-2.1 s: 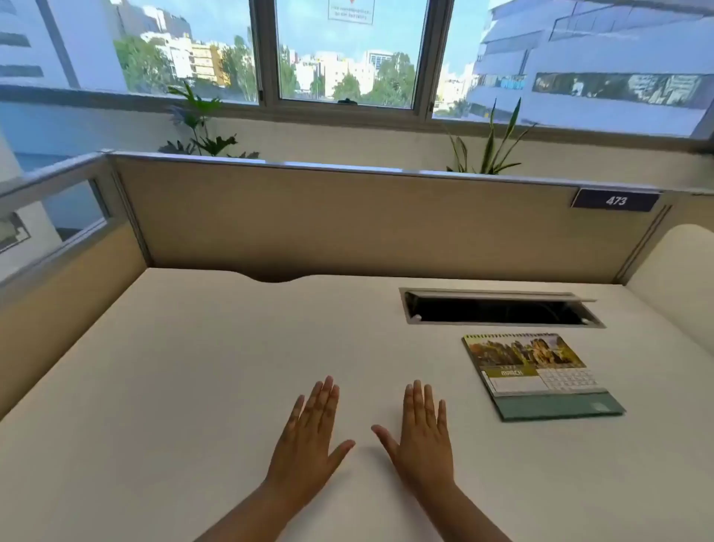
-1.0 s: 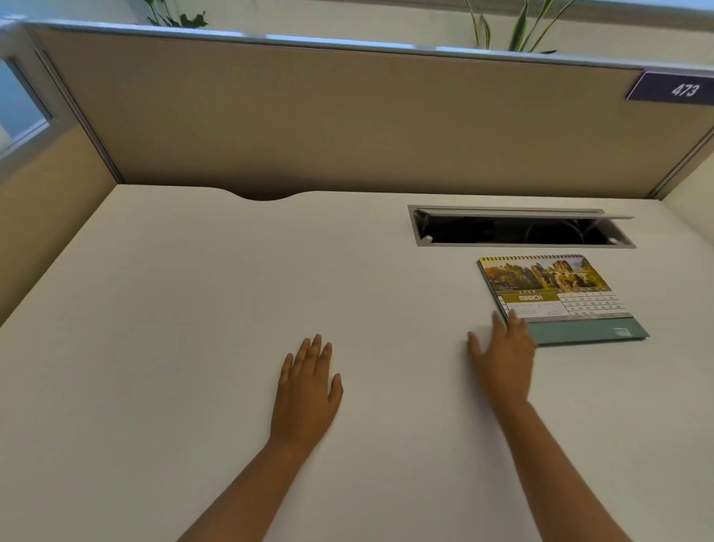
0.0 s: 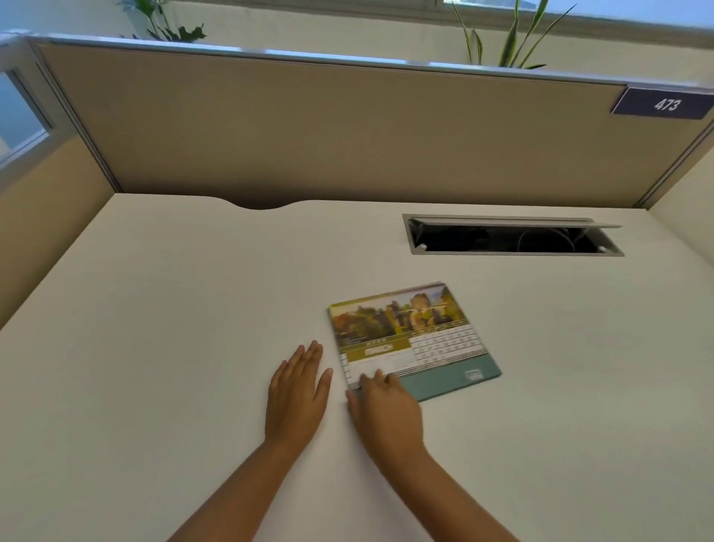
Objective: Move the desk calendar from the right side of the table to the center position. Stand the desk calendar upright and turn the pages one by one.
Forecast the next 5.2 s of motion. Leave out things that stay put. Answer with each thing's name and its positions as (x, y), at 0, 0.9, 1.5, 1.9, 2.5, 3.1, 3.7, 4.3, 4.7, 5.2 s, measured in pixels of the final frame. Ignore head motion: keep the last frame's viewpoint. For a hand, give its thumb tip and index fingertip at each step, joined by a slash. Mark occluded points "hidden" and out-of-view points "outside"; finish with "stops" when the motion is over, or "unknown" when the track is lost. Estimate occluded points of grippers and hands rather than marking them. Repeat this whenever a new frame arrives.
spiral-bound desk calendar: (411, 341) (372, 342) (384, 351) (388, 352) (391, 353) (396, 358) stops
left hand: (327, 370)/(319, 341) (282, 313)/(307, 312) (288, 322)/(308, 312) (281, 318)/(309, 310) (272, 312)/(314, 307) (271, 317)/(315, 309) (274, 313)/(317, 304) (277, 314)/(320, 303) (274, 312)/(319, 304) (273, 317)/(318, 311)
right hand: (349, 386)/(362, 374) (441, 316)/(449, 314) (443, 315)/(466, 295) (470, 303)/(474, 293) (470, 321)/(467, 308) (483, 223)/(482, 214) (479, 333)/(483, 317) (464, 344)/(486, 321) (475, 335)/(462, 343) (516, 236)/(483, 251)

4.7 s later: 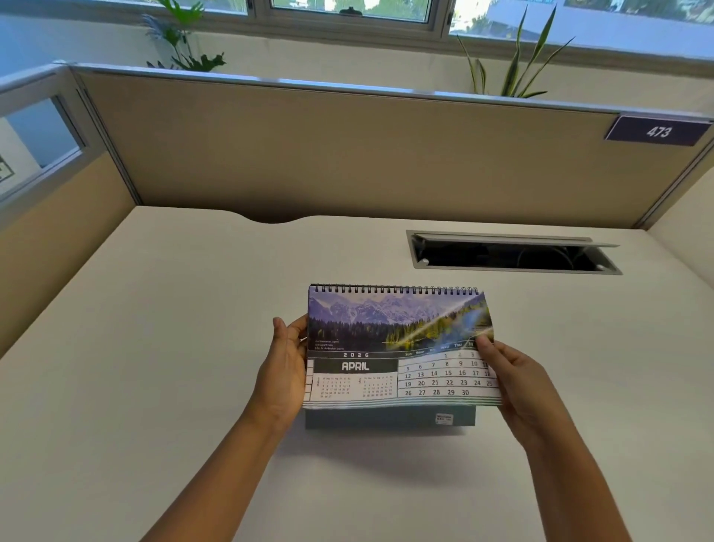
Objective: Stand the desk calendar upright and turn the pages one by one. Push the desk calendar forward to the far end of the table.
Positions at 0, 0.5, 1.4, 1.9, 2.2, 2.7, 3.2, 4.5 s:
left hand: (284, 315)/(325, 310) (283, 320)/(324, 317) (283, 316)/(325, 310) (280, 317)/(323, 310) (278, 316)/(328, 308) (279, 315)/(328, 315) (280, 316)/(324, 322) (301, 286)/(294, 316)
right hand: (471, 341)/(459, 350) (508, 249)/(478, 263) (456, 345)/(463, 331) (475, 345)/(487, 332) (504, 319)/(497, 302) (492, 262)/(488, 250) (465, 298)/(466, 295) (499, 295)/(504, 296)

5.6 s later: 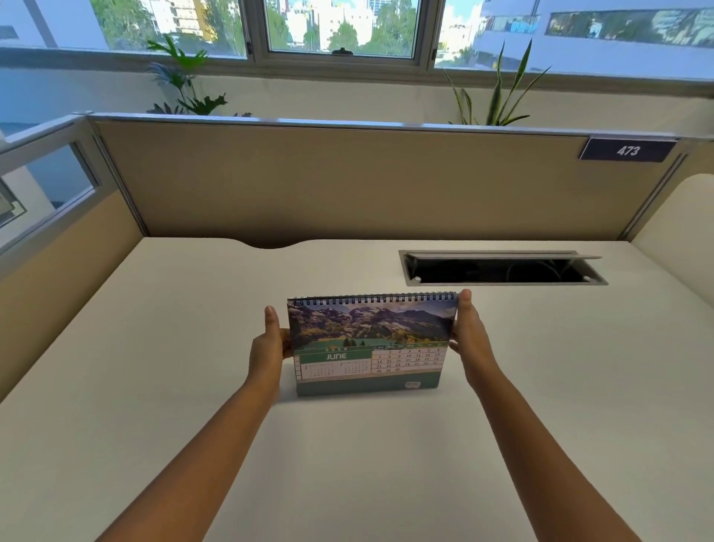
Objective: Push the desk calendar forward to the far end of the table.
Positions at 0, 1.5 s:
left hand: (269, 308)/(303, 335) (276, 353)/(302, 364)
right hand: (461, 294)/(437, 303) (464, 345)/(452, 345)

